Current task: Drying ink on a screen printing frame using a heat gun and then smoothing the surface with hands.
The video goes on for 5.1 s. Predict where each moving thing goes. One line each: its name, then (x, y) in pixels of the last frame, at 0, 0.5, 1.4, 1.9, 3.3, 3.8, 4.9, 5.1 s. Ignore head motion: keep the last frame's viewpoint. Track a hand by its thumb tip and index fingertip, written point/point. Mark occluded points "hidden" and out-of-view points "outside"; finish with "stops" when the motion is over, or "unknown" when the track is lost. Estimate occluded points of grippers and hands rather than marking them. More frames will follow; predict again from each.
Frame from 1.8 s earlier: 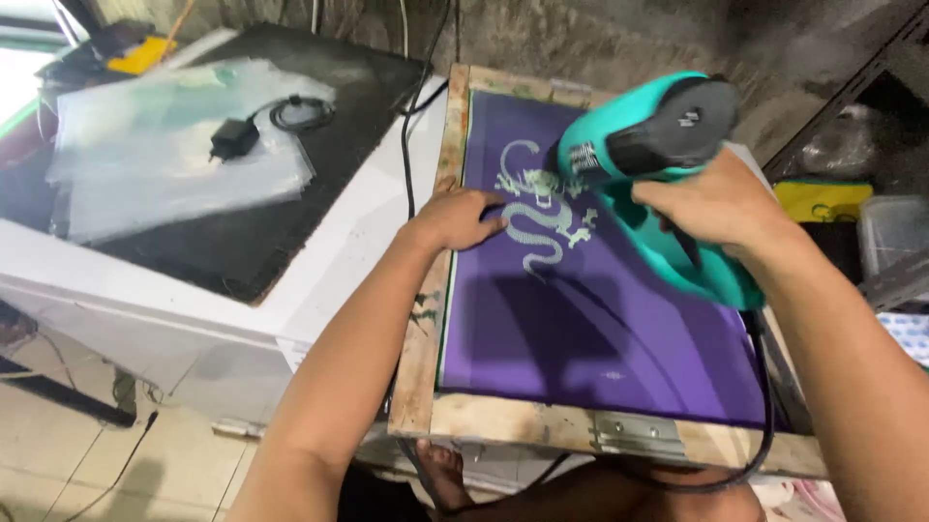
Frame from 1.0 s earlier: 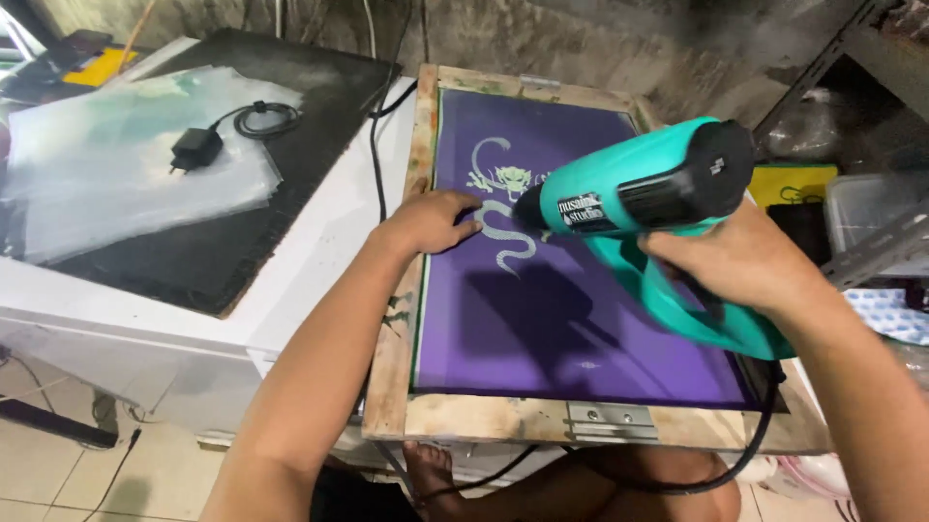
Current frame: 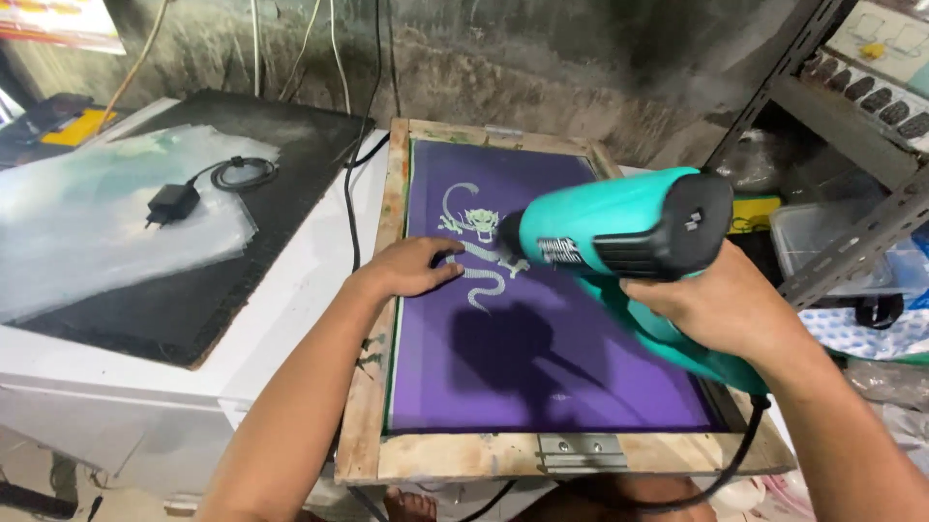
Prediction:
teal heat gun: (636, 249) (649, 268) (662, 273) (635, 240) (567, 162) (551, 175) (632, 215) (629, 244)
left hand: (463, 267)/(462, 247) (463, 268)/(466, 249) (466, 272)/(466, 250) (466, 256)/(464, 242) (472, 278)/(470, 279) (462, 267)/(465, 272) (694, 269)/(602, 216) (667, 320)/(636, 277)
right hand: (636, 288)/(678, 286) (640, 305)/(655, 292) (656, 307)/(688, 289) (631, 263)/(637, 250) (529, 162)/(554, 157) (522, 184)/(544, 171) (622, 225)/(613, 224) (652, 242)/(634, 258)

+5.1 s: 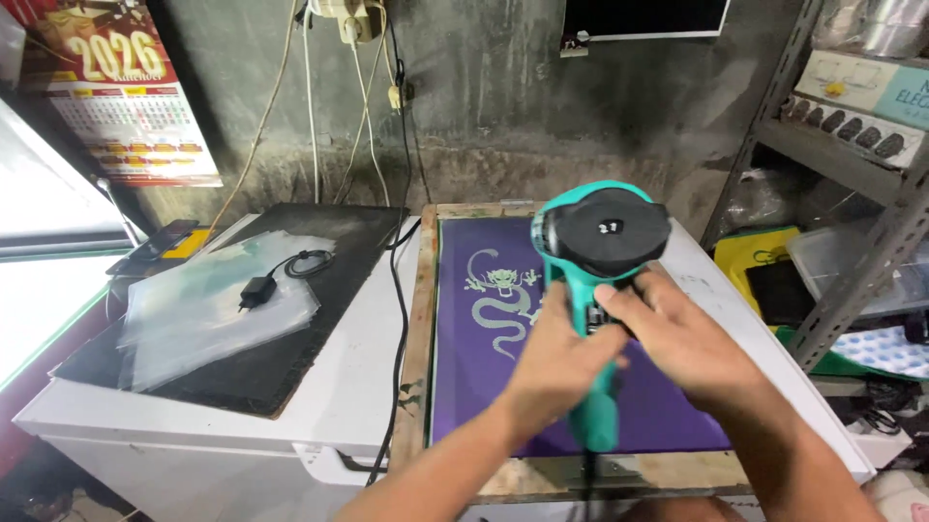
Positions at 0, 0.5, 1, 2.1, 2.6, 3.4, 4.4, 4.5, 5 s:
teal heat gun: (595, 276) (374, 274) (357, 327) (332, 332) stops
purple screen printing frame with dragon design: (534, 319) (534, 319) (534, 319) (534, 319) (559, 319) (576, 235) (467, 242) (477, 244) (692, 219)
left hand: (622, 327)/(602, 300) (350, 340)/(363, 282) (324, 368)/(344, 328) (487, 325)/(461, 290) (431, 307)/(414, 291) (464, 49)/(474, 13) (601, 65)/(603, 96) (592, 87)/(591, 119) (838, 65)/(780, 115)
right hand: (610, 271)/(603, 286) (599, 291)/(602, 283) (609, 314)/(610, 312) (704, 333)/(738, 353) (697, 361)/(737, 365) (646, 338)/(651, 354) (500, 327)/(501, 376) (567, 313)/(549, 317) outside/(844, 128)

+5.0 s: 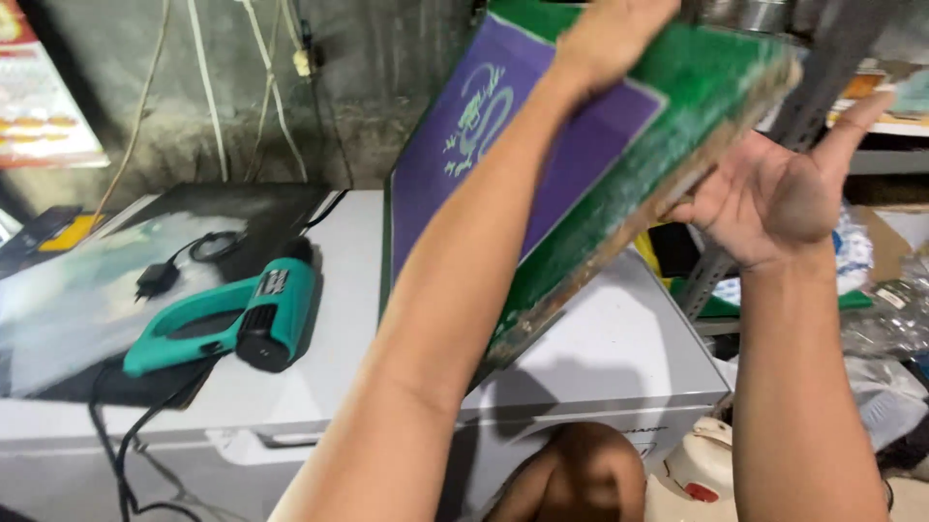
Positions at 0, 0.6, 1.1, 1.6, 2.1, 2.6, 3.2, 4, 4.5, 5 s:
purple screen printing frame with dragon design: (544, 181) (517, 248) (505, 257) (486, 269) (476, 278) (480, 285) (473, 277) stops
left hand: (671, 38)/(635, 85) (670, 161)/(657, 142) (410, 275)/(397, 258) (401, 285)/(390, 265) (388, 294)/(378, 271) (487, 286)/(473, 264) (469, 290)/(463, 269) (466, 289)/(463, 270) (486, 293)/(484, 264) (499, 304)/(494, 279)
right hand: (880, 118)/(664, 95) (733, 160)/(685, 199) (701, 293)/(678, 286) (670, 316)/(663, 321) (642, 339)/(650, 327) (630, 354)/(646, 331) (514, 265)/(508, 251) (503, 285)/(505, 270) (582, 253)/(614, 238) (531, 270)/(532, 263)

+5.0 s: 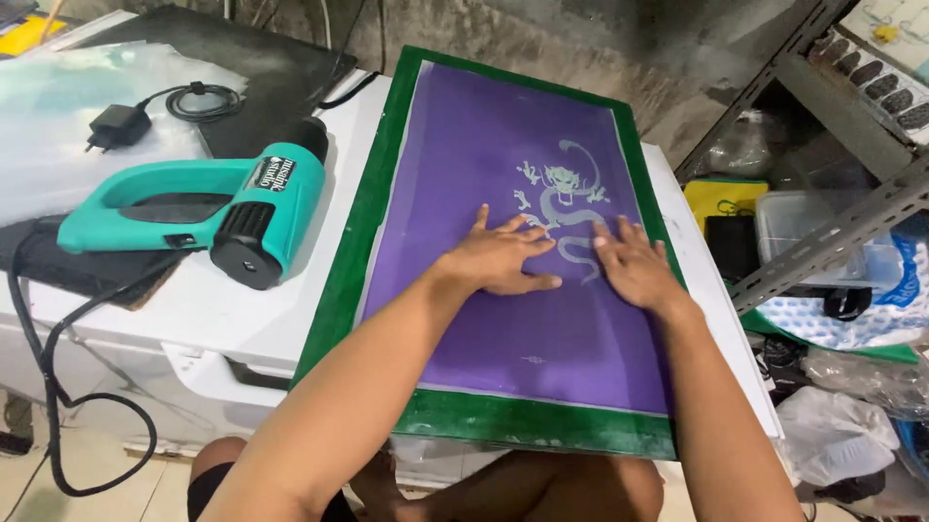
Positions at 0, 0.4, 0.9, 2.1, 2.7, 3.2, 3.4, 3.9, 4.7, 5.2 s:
left hand: (562, 278)/(555, 242) (513, 226)/(496, 198) (517, 239)/(524, 204) (553, 268)/(565, 244) (588, 290)/(587, 275) (552, 247)/(528, 217) (571, 267)/(565, 237) (568, 264)/(549, 233) (598, 300)/(592, 268) (552, 228)/(556, 174)
right hand: (595, 239)/(592, 229) (560, 255)/(540, 241) (542, 248)/(522, 236) (620, 246)/(604, 234) (604, 248)/(585, 229) (615, 252)/(624, 230) (591, 264)/(602, 235) (666, 242)/(700, 214) (656, 214)/(684, 205) (592, 231)/(598, 215)

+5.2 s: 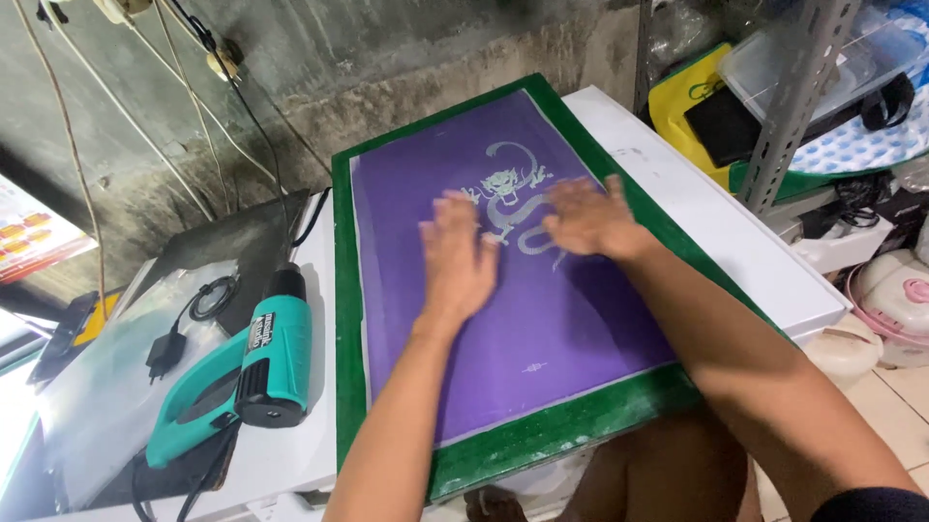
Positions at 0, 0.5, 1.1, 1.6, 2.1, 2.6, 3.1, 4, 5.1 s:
left hand: (490, 241)/(465, 196) (429, 251)/(390, 246) (526, 263)/(516, 233) (479, 253)/(458, 231) (517, 285)/(510, 238) (516, 284)/(508, 249) stops
right hand: (541, 216)/(547, 194) (510, 259)/(481, 252) (539, 219)/(532, 205) (532, 220)/(530, 209) (504, 264)/(504, 241) (561, 211)/(571, 188) (566, 216)/(562, 196) (564, 245)/(555, 212) (564, 251)/(555, 209)

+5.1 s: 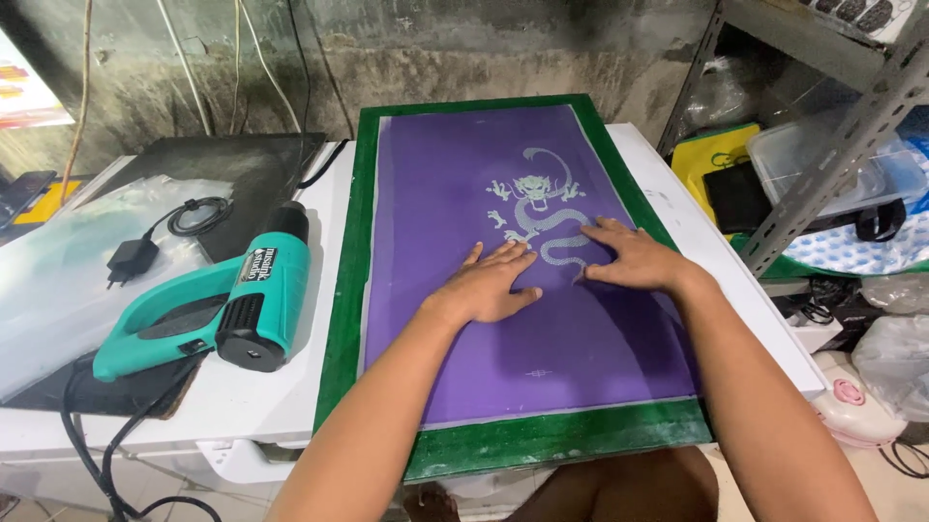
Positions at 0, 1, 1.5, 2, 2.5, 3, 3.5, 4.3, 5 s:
right hand: (583, 272)/(581, 230) (583, 255)/(585, 227) (554, 246)/(570, 216) (551, 239)/(575, 213) (567, 235)/(558, 221) (574, 258)/(552, 253) (568, 261)/(550, 251) (565, 265)/(540, 252) (560, 270)/(540, 258)

